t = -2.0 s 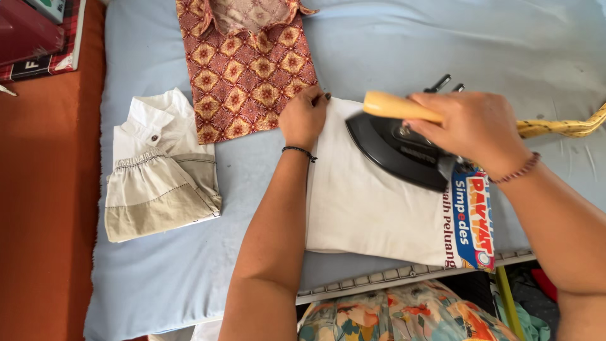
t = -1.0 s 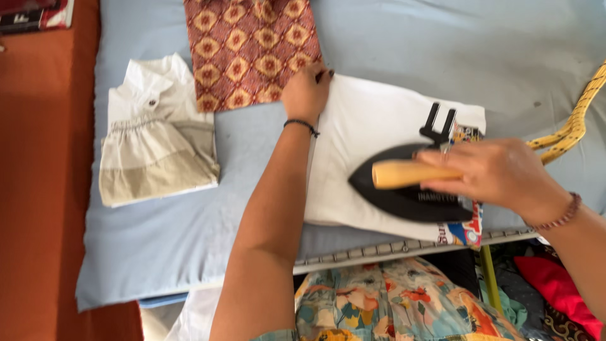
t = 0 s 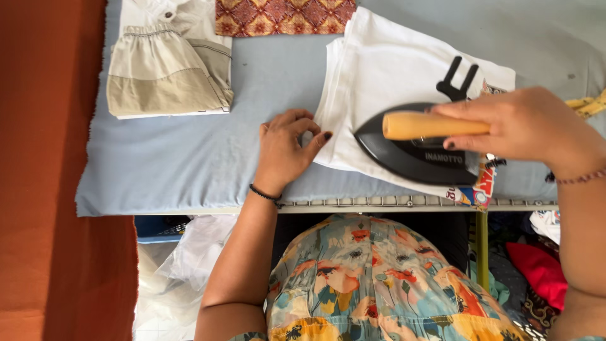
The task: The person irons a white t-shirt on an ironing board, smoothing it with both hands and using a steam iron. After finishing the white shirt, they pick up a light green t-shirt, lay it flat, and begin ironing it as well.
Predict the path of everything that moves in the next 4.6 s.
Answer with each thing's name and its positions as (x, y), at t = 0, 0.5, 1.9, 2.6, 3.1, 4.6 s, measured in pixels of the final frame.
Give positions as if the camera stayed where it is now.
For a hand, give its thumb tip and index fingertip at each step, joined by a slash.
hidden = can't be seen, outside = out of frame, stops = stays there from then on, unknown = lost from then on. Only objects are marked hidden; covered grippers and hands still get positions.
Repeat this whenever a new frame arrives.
black iron with wooden handle: (421, 142) (379, 150) (425, 107) (413, 70) (429, 55) outside
white t-shirt with colourful print: (402, 99) (403, 107) (390, 133) (398, 137) (405, 130) (431, 122)
left hand: (327, 137)/(317, 136) (309, 136)/(312, 134) (311, 140)/(309, 143) (310, 142)/(309, 144) (312, 141)/(310, 141) (355, 117)/(357, 97)
right hand: (453, 143)/(439, 114) (395, 153)/(381, 126) (441, 101)/(442, 61) (424, 61)/(433, 27) (437, 34)/(451, 2) outside

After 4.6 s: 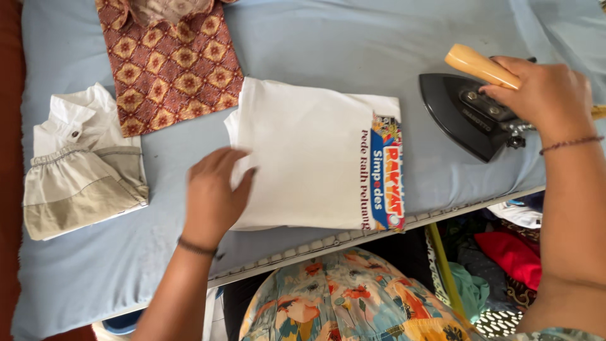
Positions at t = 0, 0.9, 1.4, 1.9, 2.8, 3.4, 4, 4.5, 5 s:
black iron with wooden handle: (473, 109) (504, 109) (504, 109) (504, 109) (504, 109) (491, 106) (386, 157) (329, 123) (334, 126)
white t-shirt with colourful print: (317, 156) (326, 166) (418, 186) outside (364, 121) (358, 120) (341, 109) (344, 130) (354, 129)
left hand: (250, 172)/(244, 155) (361, 103)/(367, 88) (362, 149)/(368, 130) (299, 11)/outside (321, 208)/(323, 192) (314, 198)/(319, 193) (323, 204)/(315, 204) stops
right hand: (479, 90)/(499, 63) (405, 200)/(413, 194) (529, 147)/(532, 126) unknown

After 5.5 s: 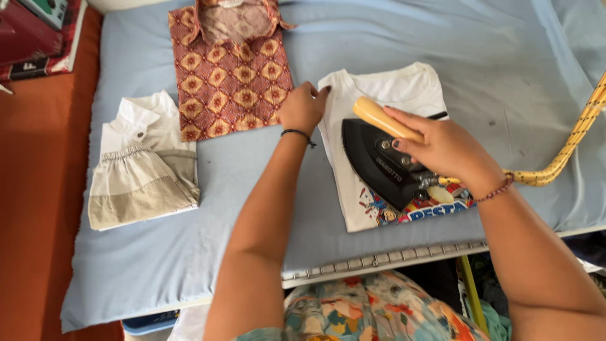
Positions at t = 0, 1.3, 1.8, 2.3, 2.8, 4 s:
black iron with wooden handle: (386, 157) (373, 134) (414, 173) (471, 141) (452, 110) (420, 115)
white t-shirt with colourful print: (393, 147) (396, 156) (391, 143) (399, 148) (400, 149) (403, 155)
left hand: (325, 91)/(315, 98) (320, 83)/(316, 86) (368, 103)/(365, 70) (371, 113)/(366, 82) (370, 112)/(364, 80) (363, 108)/(367, 83)
right hand: (395, 146)/(385, 108) (378, 118)/(366, 81) (435, 168)/(421, 129) (489, 128)/(492, 93) (466, 91)/(471, 58) (434, 106)/(423, 72)

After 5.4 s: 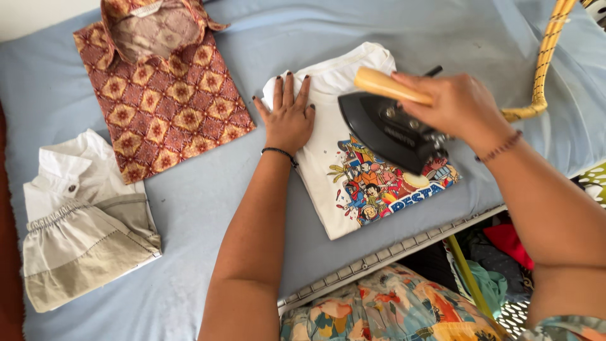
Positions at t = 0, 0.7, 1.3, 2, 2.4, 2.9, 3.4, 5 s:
black iron with wooden handle: (390, 125) (408, 95) (509, 159) (445, 197) (346, 180) (310, 130) (366, 204) (481, 126)
white t-shirt with colourful print: (355, 147) (359, 143) (363, 139) (338, 146) (323, 137) (337, 156) (343, 144) (354, 148)
left hand: (309, 107)/(305, 78) (307, 108)/(304, 78) (321, 117)/(307, 78) (323, 263)/(324, 231) (324, 268)/(322, 236) (325, 266)/(323, 234) (324, 267)/(325, 236) (342, 238)/(317, 222)
right hand: (404, 107)/(396, 77) (422, 79)/(415, 46) (526, 151)/(536, 115) (476, 193)/(475, 158) (349, 171)/(335, 140) (308, 118)/(295, 85) (379, 200)/(361, 166) (426, 187)/(445, 171)

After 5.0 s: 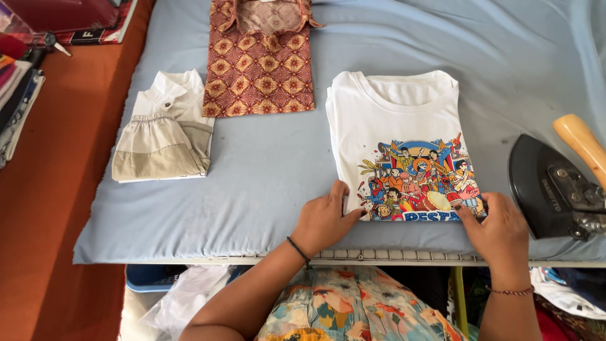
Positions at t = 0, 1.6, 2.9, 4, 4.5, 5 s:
white t-shirt with colourful print: (402, 147) outside (279, 50) hidden hidden hidden
light green t-shirt: outside outside outside outside outside (465, 329)
left hand: (361, 211)/(345, 190) outside (235, 95)/(229, 89) (404, 213)/(411, 177) (412, 223)/(416, 182) (414, 228)/(418, 185)
right hand: (458, 206)/(482, 199) outside (322, 110)/(317, 93) (415, 231)/(420, 212) (531, 307)/(532, 304) (477, 312)/(482, 328)

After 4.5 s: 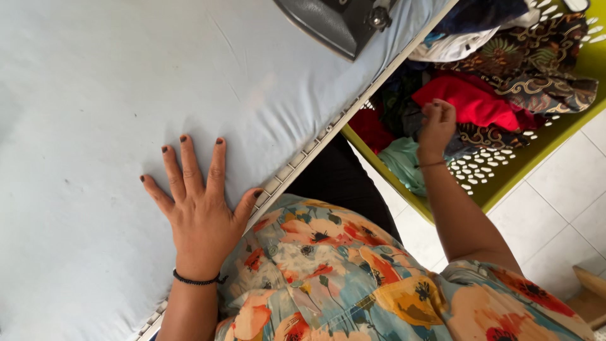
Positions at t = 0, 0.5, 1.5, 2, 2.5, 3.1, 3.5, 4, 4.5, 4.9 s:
light green t-shirt: (403, 163) (404, 161) (406, 142) hidden (76, 135) (109, 197) (8, 171) (49, 166) (67, 199) (32, 195)
left hand: (259, 186)/(218, 143) (266, 187)/(225, 142) (264, 189)/(226, 145) (303, 205)/(261, 134) (15, 155)/(28, 130) outside outside outside (26, 210)/(15, 188) (67, 213)/(25, 184)
right hand: (430, 102)/(430, 97) (403, 135)/(415, 141) (447, 98)/(443, 105) (531, 57)/(487, 68) unknown

